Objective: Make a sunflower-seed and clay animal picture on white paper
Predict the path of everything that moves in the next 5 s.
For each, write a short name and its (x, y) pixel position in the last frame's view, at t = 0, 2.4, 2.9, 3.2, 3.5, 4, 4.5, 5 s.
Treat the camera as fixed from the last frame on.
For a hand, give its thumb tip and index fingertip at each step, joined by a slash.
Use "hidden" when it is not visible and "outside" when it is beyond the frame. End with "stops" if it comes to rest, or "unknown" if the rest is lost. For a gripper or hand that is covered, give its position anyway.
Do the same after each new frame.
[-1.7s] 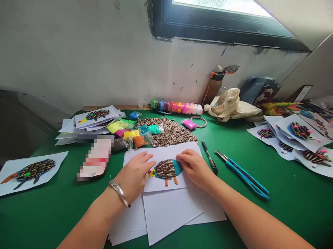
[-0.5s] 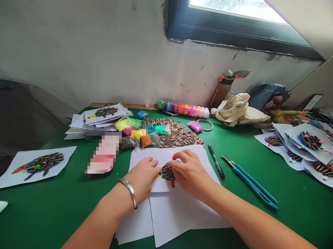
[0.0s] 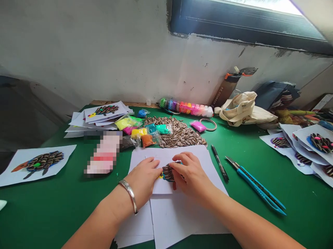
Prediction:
left hand: (154, 175)/(162, 174) (155, 172)/(159, 178) (156, 172)/(159, 178) (158, 171)/(161, 177) (157, 173)/(160, 179) (157, 173)/(159, 179) stops
right hand: (175, 170)/(168, 171) (165, 165)/(167, 167) (164, 164)/(166, 166) (165, 167)/(166, 169) (165, 165)/(166, 167) (168, 177)/(166, 169) (170, 175)/(170, 171) (170, 165)/(169, 166)

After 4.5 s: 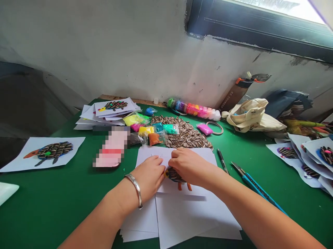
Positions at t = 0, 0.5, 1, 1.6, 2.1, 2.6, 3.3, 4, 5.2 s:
striped sunflower seed: hidden (171, 163) (172, 160) (173, 162) (175, 163) (179, 164) hidden hidden hidden
left hand: (165, 171)/(163, 179) (165, 171)/(163, 179) (168, 173)/(169, 172) (167, 175)/(170, 170) (167, 175)/(171, 167) (169, 175)/(171, 166) (171, 175)/(172, 166) (173, 179)/(175, 166) (169, 176)/(169, 175)
right hand: (176, 175)/(176, 170) (177, 164)/(176, 165) (178, 155)/(173, 159) (178, 157)/(175, 161) (179, 161)/(173, 165) (187, 163)/(178, 164) (191, 169)/(186, 175) (190, 171)/(183, 176) (174, 167)/(170, 168)

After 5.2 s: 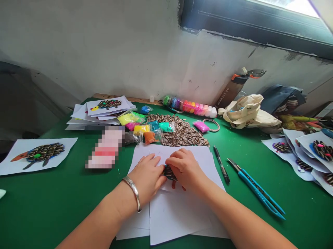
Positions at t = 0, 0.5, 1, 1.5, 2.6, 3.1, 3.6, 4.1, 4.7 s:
left hand: (165, 175)/(164, 174) (165, 176)/(164, 174) (165, 176)/(165, 172) (165, 175)/(164, 171) (163, 176)/(165, 169) (161, 176)/(165, 165) (160, 173)/(162, 169) stops
right hand: (169, 166)/(166, 167) (172, 166)/(167, 171) (170, 168)/(166, 172) (176, 164)/(175, 171) (193, 156)/(187, 156) (199, 158)/(192, 154) (191, 155)/(183, 152) (189, 144)/(186, 148) (187, 158)/(183, 159)

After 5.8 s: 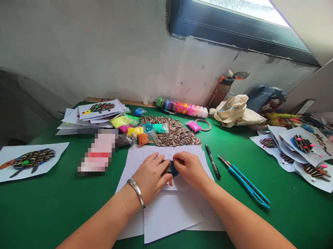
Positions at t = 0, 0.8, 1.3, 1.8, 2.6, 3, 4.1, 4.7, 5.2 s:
right hand: (178, 161)/(173, 165) (180, 161)/(176, 165) (179, 150)/(175, 149) (176, 144)/(174, 147) (181, 166)/(175, 165) (180, 165)/(173, 165) (179, 164)/(176, 168) (183, 148)/(177, 149) (178, 145)/(174, 148)

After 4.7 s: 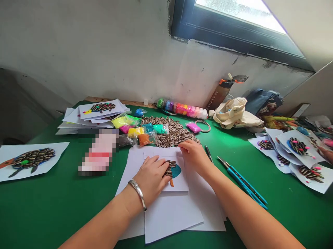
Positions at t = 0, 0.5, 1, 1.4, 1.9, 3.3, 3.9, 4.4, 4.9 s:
striped sunflower seed: hidden hidden hidden hidden (179, 163) (172, 167) stops
right hand: (183, 149)/(177, 150) (178, 146)/(175, 149) (174, 145)/(170, 148) (177, 144)/(173, 146) (182, 163)/(181, 163) (176, 169)/(175, 177) (179, 168)/(177, 173) stops

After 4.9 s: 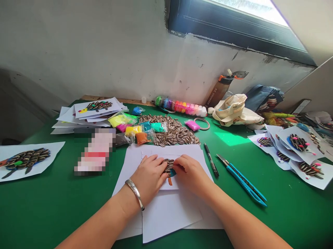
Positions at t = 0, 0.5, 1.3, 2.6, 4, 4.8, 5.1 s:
striped sunflower seed: hidden hidden hidden (173, 169) (176, 168) (179, 165) (179, 163)
right hand: (177, 166)/(175, 170) (182, 144)/(179, 149) (175, 145)/(172, 146) (179, 170)/(173, 173) (181, 169)/(178, 173) (181, 165)/(179, 166) (181, 162)/(179, 163)

